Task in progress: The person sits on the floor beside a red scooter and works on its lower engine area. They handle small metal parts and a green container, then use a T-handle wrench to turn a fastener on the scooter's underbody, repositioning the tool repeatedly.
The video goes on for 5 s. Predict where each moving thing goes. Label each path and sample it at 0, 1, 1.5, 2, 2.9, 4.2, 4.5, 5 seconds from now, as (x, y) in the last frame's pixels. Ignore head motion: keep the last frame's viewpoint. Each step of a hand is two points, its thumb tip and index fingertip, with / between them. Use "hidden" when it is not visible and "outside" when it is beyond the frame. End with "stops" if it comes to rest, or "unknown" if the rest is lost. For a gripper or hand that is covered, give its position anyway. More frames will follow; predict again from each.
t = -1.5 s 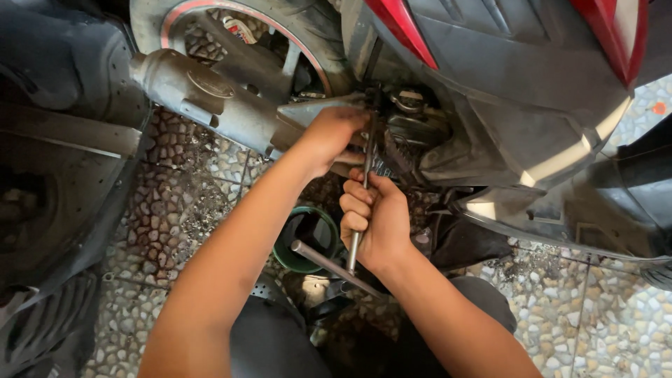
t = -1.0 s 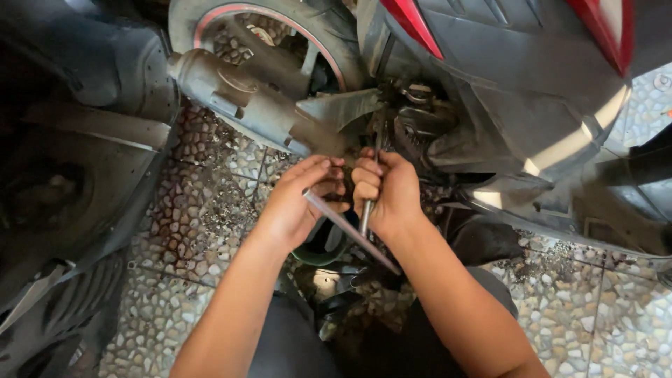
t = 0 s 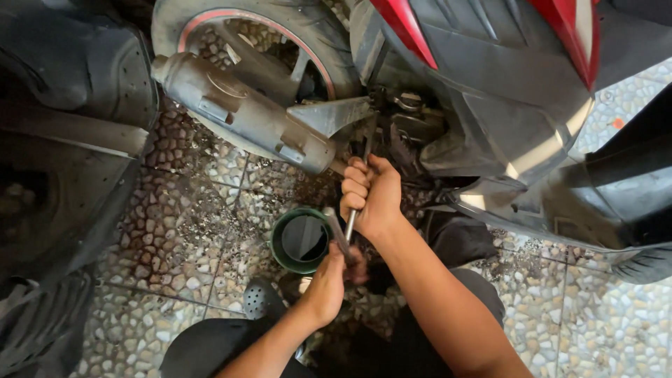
metal T-handle wrench: (357, 202) (344, 197) (352, 183) (348, 183) (350, 185) (347, 186) (348, 193) (354, 194)
left hand: (332, 239)/(354, 261) (327, 206)/(287, 184) (351, 210)/(347, 207) (337, 237)/(321, 200) (318, 236)/(278, 200) (349, 227)/(327, 228) (328, 245)/(302, 239) (363, 221)/(335, 234)
right hand: (367, 154)/(368, 171) (354, 254)/(361, 248) (351, 253)/(355, 244) (365, 130)/(358, 141) (370, 123)/(363, 134) (365, 130)/(358, 135) (369, 129)/(364, 138) (368, 130)/(358, 138)

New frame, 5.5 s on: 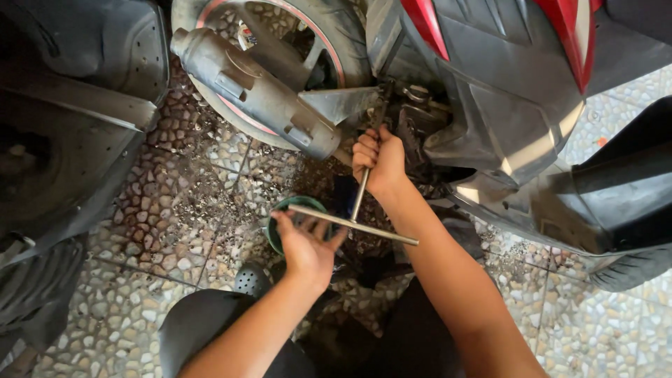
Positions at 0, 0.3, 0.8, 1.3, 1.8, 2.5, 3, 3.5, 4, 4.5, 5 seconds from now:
left hand: (277, 212)/(306, 208) (326, 202)/(354, 230) (287, 212)/(300, 208) (352, 209)/(333, 202) (325, 212)/(378, 229) (318, 199)/(293, 195) (343, 224)/(335, 250) (248, 195)/(253, 183) (376, 220)/(354, 234) (279, 211)/(294, 207) (333, 237)/(298, 221)
right hand: (383, 124)/(377, 140) (384, 123)/(379, 135) (384, 123)/(378, 136) (375, 122)/(372, 131) (371, 123)/(369, 135) (379, 123)/(371, 137) (379, 125)/(370, 136) (384, 127)/(377, 139) (384, 132)/(372, 140) (374, 145)/(367, 165) (378, 131)/(375, 144)

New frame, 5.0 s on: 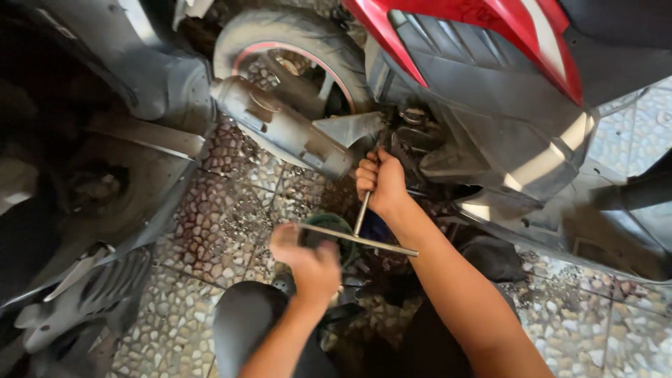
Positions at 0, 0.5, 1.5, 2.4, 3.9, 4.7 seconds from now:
left hand: (324, 241)/(297, 227) (343, 240)/(338, 225) (329, 262)/(326, 259) (373, 235)/(361, 224) (329, 216)/(344, 220) (368, 222)/(359, 212)

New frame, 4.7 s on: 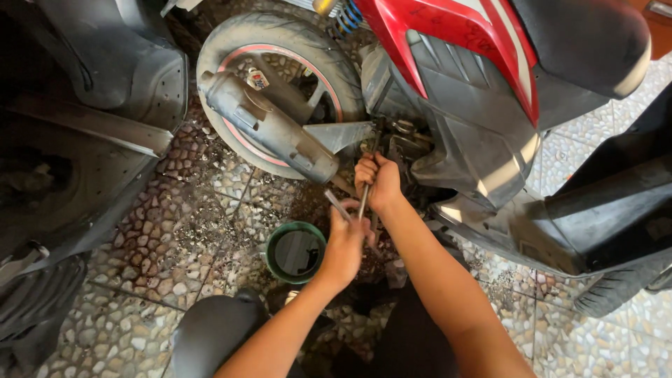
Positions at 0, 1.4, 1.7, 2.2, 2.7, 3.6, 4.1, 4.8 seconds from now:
left hand: (363, 216)/(352, 208) (320, 223)/(307, 217) (358, 228)/(353, 228) (313, 213)/(295, 214) (341, 235)/(308, 206) (336, 237)/(325, 204) (363, 235)/(338, 204) (357, 233)/(343, 218)
right hand: (375, 150)/(373, 159) (367, 156)/(364, 163) (364, 155)/(359, 161) (367, 156)/(364, 161) stops

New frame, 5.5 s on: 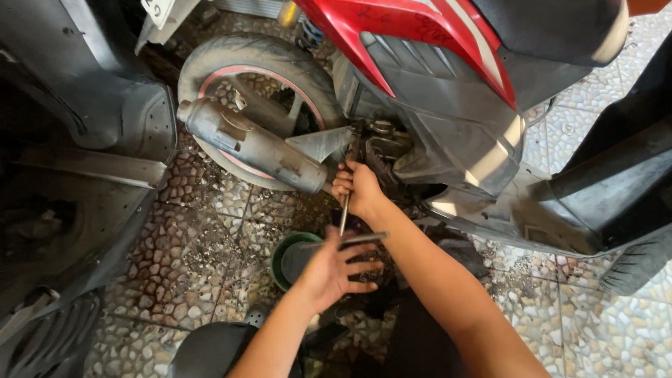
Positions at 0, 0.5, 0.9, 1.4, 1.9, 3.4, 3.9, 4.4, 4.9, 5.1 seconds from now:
metal T-handle wrench: (345, 204) (344, 200) (346, 199) (340, 196) (343, 201) (343, 200) (340, 190) (339, 198) stops
left hand: (346, 238)/(342, 231) (343, 233)/(328, 222) (325, 239)/(290, 213) (365, 254)/(370, 232) (312, 236)/(323, 254) (328, 233)/(285, 204) (334, 219)/(302, 202) (319, 231)/(319, 220) (339, 227)/(325, 200) (338, 216)/(311, 195)
right hand: (349, 160)/(345, 169) (349, 160)/(345, 168) (352, 157)/(349, 165) (345, 156)/(342, 164) (347, 155)/(347, 164) (342, 158)/(344, 167) stops

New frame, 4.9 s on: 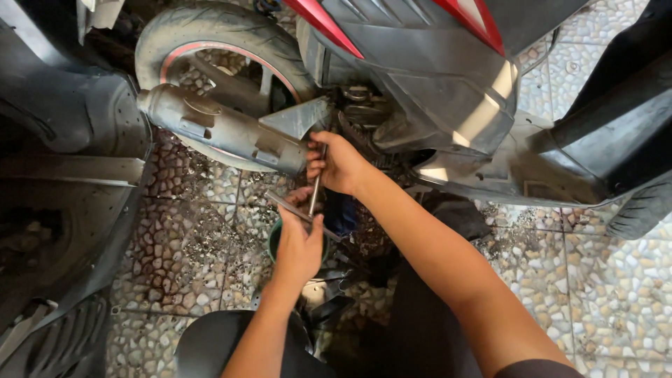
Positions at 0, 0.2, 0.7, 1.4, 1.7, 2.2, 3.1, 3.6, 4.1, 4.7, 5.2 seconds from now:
metal T-handle wrench: (317, 183) (316, 182) (325, 183) (335, 185) (321, 182) (312, 177) (338, 168) (337, 169) (328, 177) (322, 174) (335, 174)
left hand: (318, 214)/(300, 188) (316, 203)/(286, 184) (338, 208)/(317, 196) (344, 230)/(350, 212) (295, 229)/(281, 222) (292, 187)/(302, 195) (336, 207)/(347, 183) (341, 203)/(344, 198) (275, 230)/(288, 218) (315, 186)/(307, 185) (334, 208)/(337, 188)
right hand: (312, 136)/(316, 147) (314, 135)/(317, 145) (313, 133)/(319, 143) (323, 137)/(328, 145) (315, 134)/(321, 143) (310, 133)/(313, 139) (326, 130)/(325, 135) (325, 132)/(329, 135) (320, 129)/(325, 137) (318, 129)/(328, 139) (321, 133)/(335, 141)

